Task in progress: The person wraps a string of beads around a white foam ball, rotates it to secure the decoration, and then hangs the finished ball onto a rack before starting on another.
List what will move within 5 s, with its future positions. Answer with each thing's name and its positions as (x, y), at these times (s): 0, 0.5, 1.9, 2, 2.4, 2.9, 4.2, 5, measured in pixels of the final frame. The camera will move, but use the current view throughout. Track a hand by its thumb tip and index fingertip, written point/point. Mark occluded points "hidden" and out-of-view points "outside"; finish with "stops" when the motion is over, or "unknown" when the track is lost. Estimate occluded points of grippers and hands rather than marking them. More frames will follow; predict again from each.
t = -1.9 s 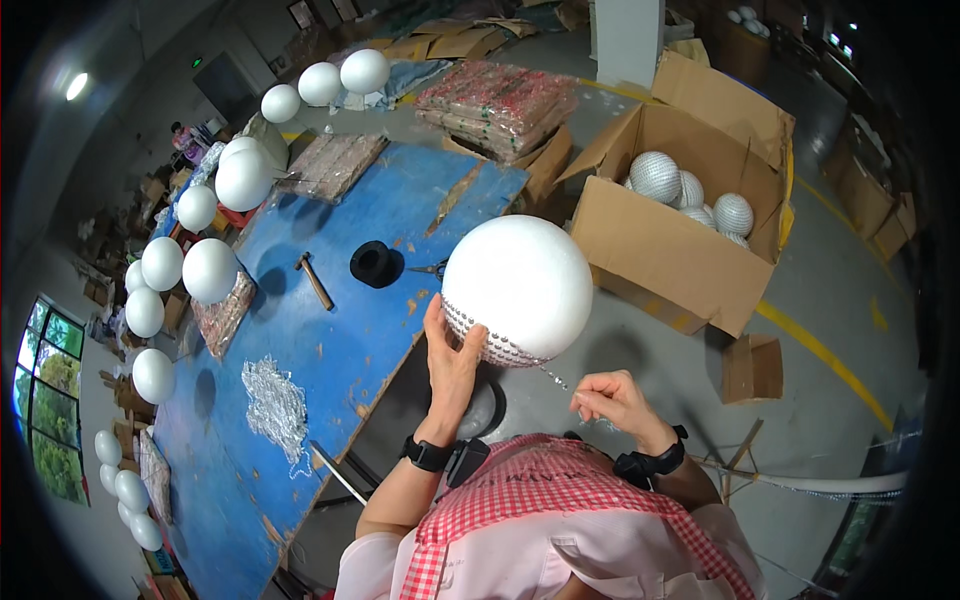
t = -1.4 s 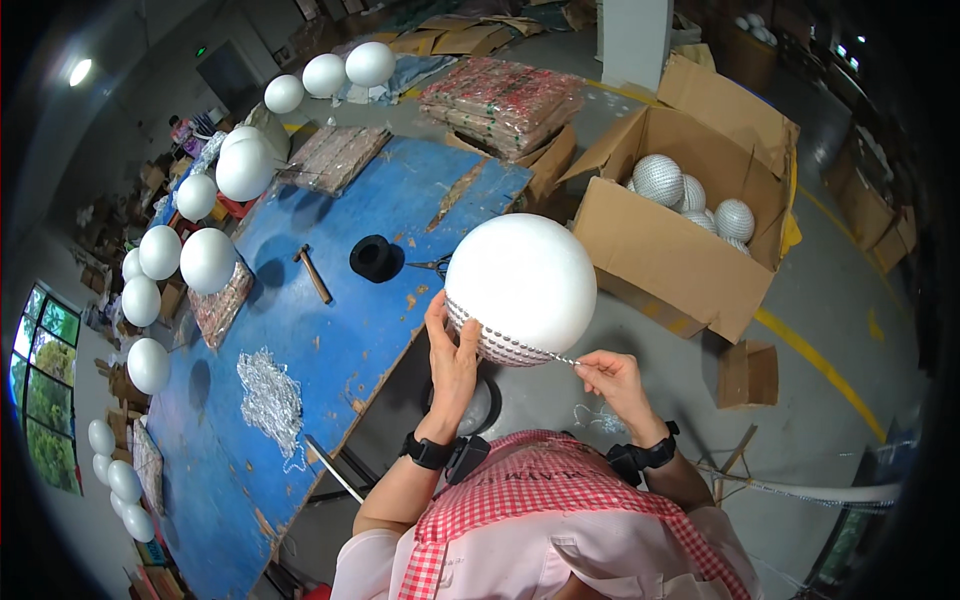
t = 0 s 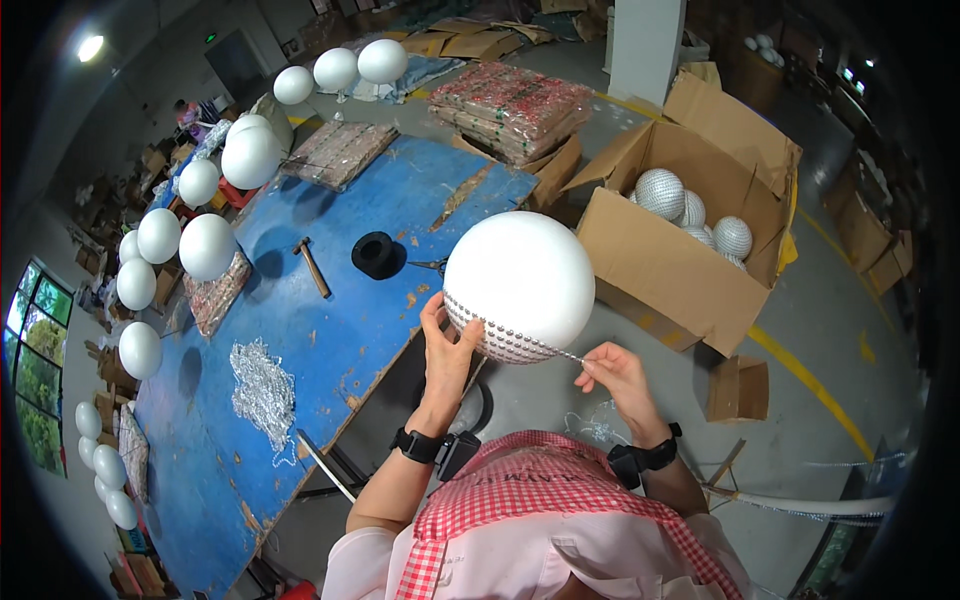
silver bead string: (525, 340) (520, 336) (515, 332) (499, 334) (508, 326) stops
left hand: (481, 321)/(442, 296) (487, 326)/(440, 293) (472, 319)/(440, 295) (456, 316)/(431, 296) (459, 307)/(442, 286) (484, 328)/(440, 287) (820, 492)/(831, 479) (805, 567)/(800, 562)
right hand: (586, 365)/(584, 367) (577, 361)/(576, 365) (556, 342)/(558, 351) (545, 339)/(554, 358) (562, 332)/(553, 362) (813, 513)/(809, 509) unknown

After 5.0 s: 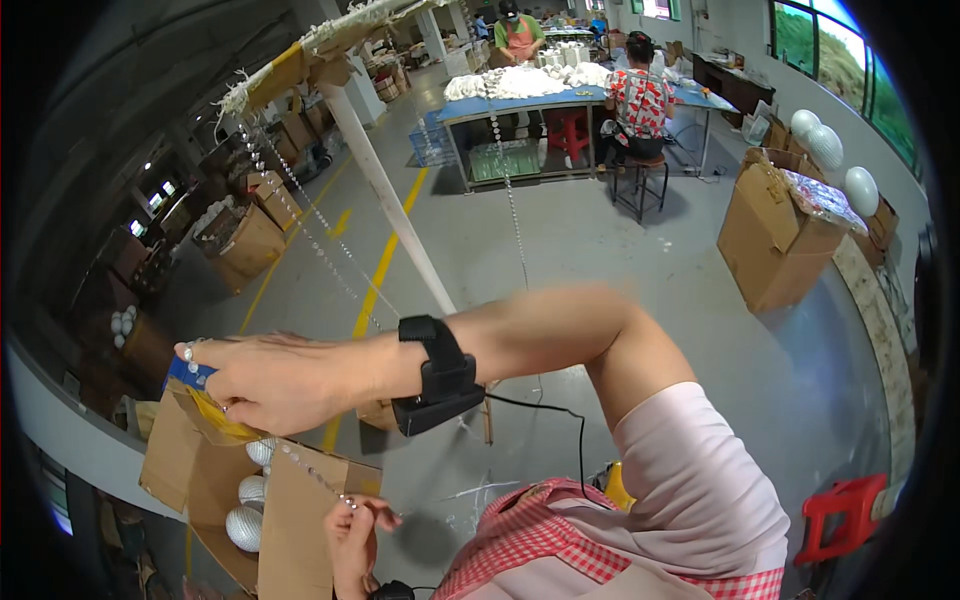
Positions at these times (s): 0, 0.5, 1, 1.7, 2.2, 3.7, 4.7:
silver bead string: (300, 462) (327, 542) (377, 537) (440, 535) (378, 577) outside outside
left hand: (364, 510)/(376, 494) (348, 567)/(364, 568) (270, 583)/(281, 575) (343, 583)/(353, 575) (400, 594)/(387, 574) outside outside
right hand: (239, 417)/(250, 414) (320, 526)/(321, 514) (450, 506)/(457, 500) (452, 513)/(468, 515) (355, 558)/(360, 568) outside outside

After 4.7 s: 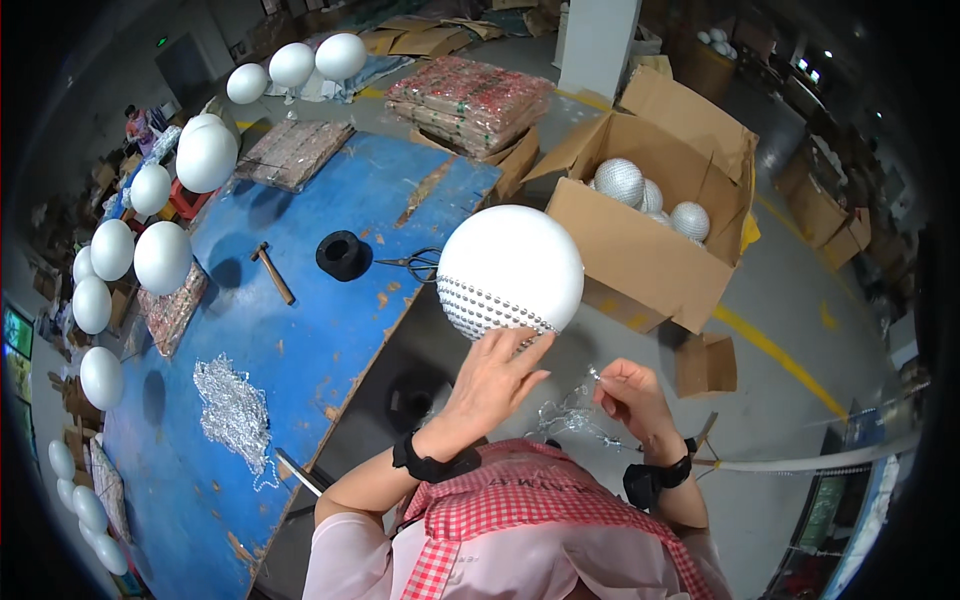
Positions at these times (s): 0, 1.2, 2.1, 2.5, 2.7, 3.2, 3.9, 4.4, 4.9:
silver bead string: (487, 307) (499, 326) (490, 317) (496, 319) (488, 313) (486, 310) (490, 309) hidden hidden
silver bead string: (585, 393) (570, 353) (572, 333) (552, 321) (534, 320) (526, 324) (525, 318) (548, 318) (570, 311)
left hand: (543, 377)/(551, 339) (499, 329)/(419, 276) (436, 286)/(407, 264) (501, 314)/(423, 262) (508, 318)/(422, 261) (511, 320)/(420, 263) (516, 317)/(426, 260) (504, 299)/(424, 251) (497, 296)/(441, 252)
right hand: (603, 381)/(602, 383) (584, 354)/(576, 346) (582, 326)/(575, 317) (554, 320)/(548, 306) (537, 323)/(533, 312) (536, 325)/(534, 320) (535, 321)/(532, 312) (565, 327)/(577, 320) (607, 321)/(596, 328)

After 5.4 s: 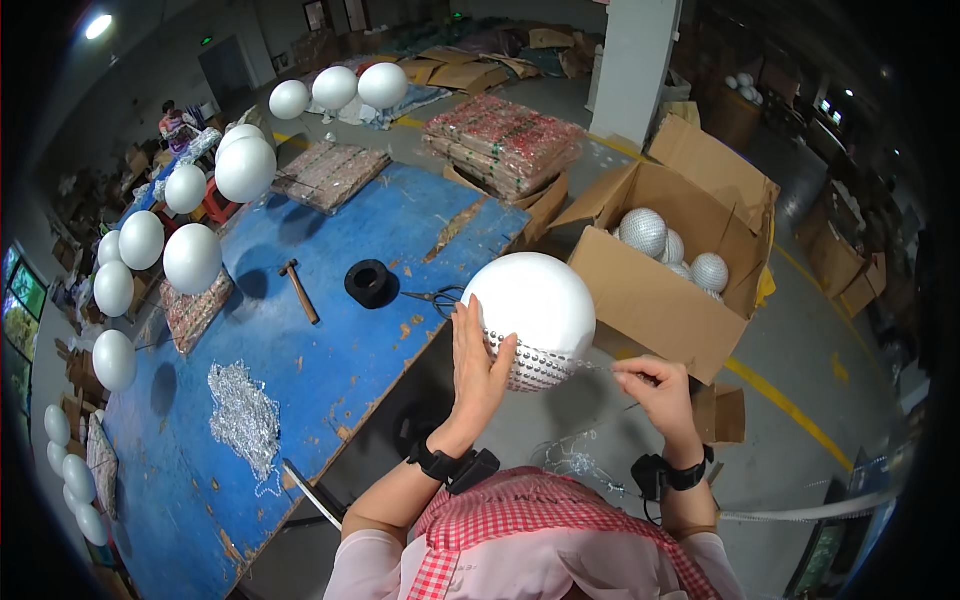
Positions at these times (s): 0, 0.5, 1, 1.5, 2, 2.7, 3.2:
left hand: (514, 339)/(470, 300) (530, 350)/(497, 303) (532, 351)/(509, 303) (540, 357)/(513, 310) (532, 352)/(502, 304) (525, 347)/(492, 300) (519, 341)/(482, 296)
right hand: (622, 371)/(619, 371) (655, 362)/(640, 366) (640, 371)/(636, 358) (639, 371)/(629, 385) (634, 376)/(630, 375) (625, 371)/(628, 372) (609, 378)/(610, 388)

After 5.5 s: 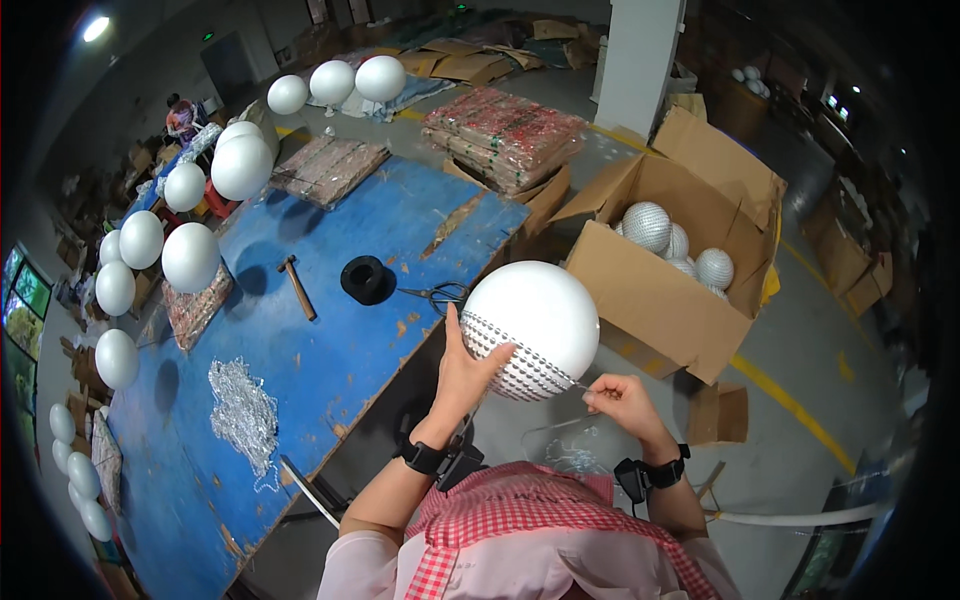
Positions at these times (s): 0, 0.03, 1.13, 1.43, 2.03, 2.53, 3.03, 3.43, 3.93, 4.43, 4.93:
silver bead string: (550, 366) (551, 368) (556, 376) (553, 387) (562, 386) (556, 384) (560, 386) (558, 382) (561, 373) stops
left hand: (513, 352)/(449, 301) (508, 347)/(446, 301) (516, 352)/(463, 309) (522, 363)/(460, 311) (528, 370)/(467, 311) (504, 353)/(455, 314) (518, 369)/(456, 316) (490, 355)/(442, 320) (476, 350)/(437, 323) (474, 346)/(439, 326) (484, 352)/(436, 324)
right hand: (585, 398)/(584, 402) (585, 400)/(584, 405) (588, 414)/(587, 416) (597, 421)/(592, 419) (601, 409)/(593, 415) (593, 411)/(592, 410) (602, 410)/(601, 411) (603, 409)/(601, 409) (611, 402)/(611, 404) (615, 402)/(615, 403) (617, 409)/(618, 412)

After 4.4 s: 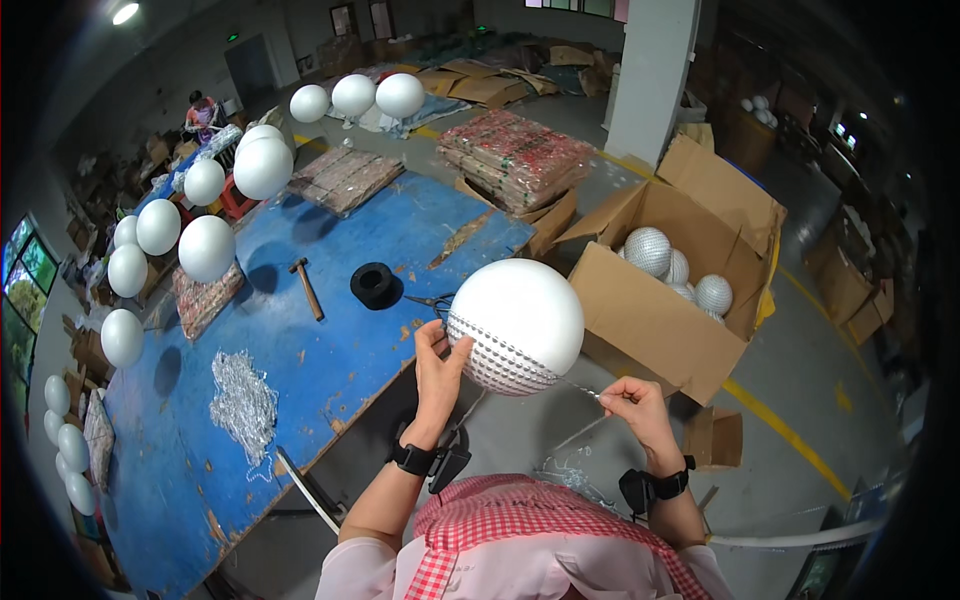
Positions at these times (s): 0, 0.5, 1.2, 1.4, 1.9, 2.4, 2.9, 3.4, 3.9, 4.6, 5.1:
large white foam ball: (516, 325) (515, 327) (517, 327) (518, 327) (519, 329) (526, 331) (528, 333) (525, 332) (531, 336) stops
silver bead string: (552, 372) (554, 373) (556, 364) (558, 365) (559, 367) (557, 367) (563, 375) (557, 372) (556, 377) (562, 377) (567, 385)
left hand: (472, 341)/(442, 323) (482, 347)/(439, 322) (481, 349)/(443, 320) (479, 346)/(439, 323) (489, 354)/(448, 324) (494, 365)/(455, 323) (503, 368)/(457, 324) (500, 366)/(457, 330) (504, 371)/(461, 331) (505, 371)/(472, 328) (518, 383)/(469, 323)
right hand: (602, 400)/(602, 402) (603, 406)/(604, 410) (604, 387)/(604, 390) (605, 388)/(605, 391) (608, 393)/(608, 397) (594, 397)/(594, 399) (610, 402)/(606, 408) (599, 405)/(590, 420) (596, 404)/(589, 406) (596, 413)/(593, 417) (601, 419)/(598, 423)

